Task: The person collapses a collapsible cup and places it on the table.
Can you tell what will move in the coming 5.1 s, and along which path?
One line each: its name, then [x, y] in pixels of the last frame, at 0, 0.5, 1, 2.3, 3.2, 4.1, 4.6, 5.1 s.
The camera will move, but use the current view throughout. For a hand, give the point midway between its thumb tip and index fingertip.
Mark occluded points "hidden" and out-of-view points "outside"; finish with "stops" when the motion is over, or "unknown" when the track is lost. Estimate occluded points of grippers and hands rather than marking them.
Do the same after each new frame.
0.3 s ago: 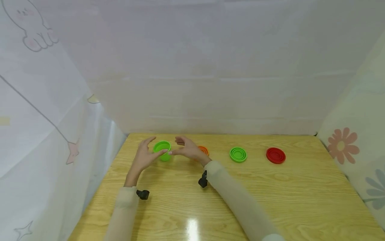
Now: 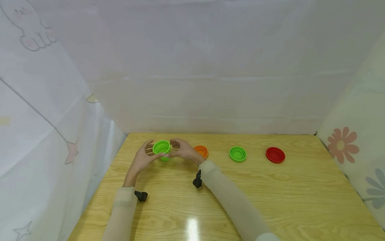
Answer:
green collapsible cup: [162, 149] [162, 150] [164, 149] [212, 167] [219, 172] stops
left hand: [153, 146] [155, 150] [156, 150] [205, 164] [210, 164] [212, 167] stops
right hand: [162, 147] [159, 149] [161, 149] [211, 163] [218, 168] [221, 168] stops

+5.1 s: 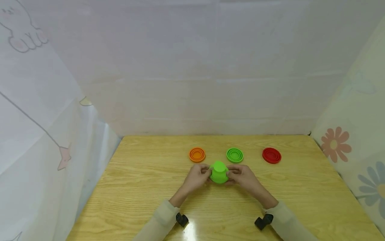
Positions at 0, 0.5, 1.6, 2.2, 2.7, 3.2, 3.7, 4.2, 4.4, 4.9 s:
green collapsible cup: [219, 173] [220, 174] [220, 181] [221, 180] [221, 177] [219, 172] [219, 176] [218, 178] [218, 181] [218, 182]

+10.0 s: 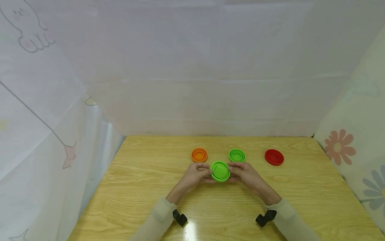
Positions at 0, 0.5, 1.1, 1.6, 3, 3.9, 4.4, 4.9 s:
green collapsible cup: [220, 171] [221, 172] [220, 176] [220, 179] [218, 175] [218, 170] [219, 173] [220, 173]

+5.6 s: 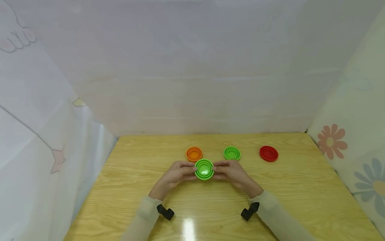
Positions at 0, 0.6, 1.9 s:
green collapsible cup: [204, 169] [189, 164] [158, 154]
left hand: [192, 168] [178, 164] [148, 154]
right hand: [207, 167] [192, 162] [160, 153]

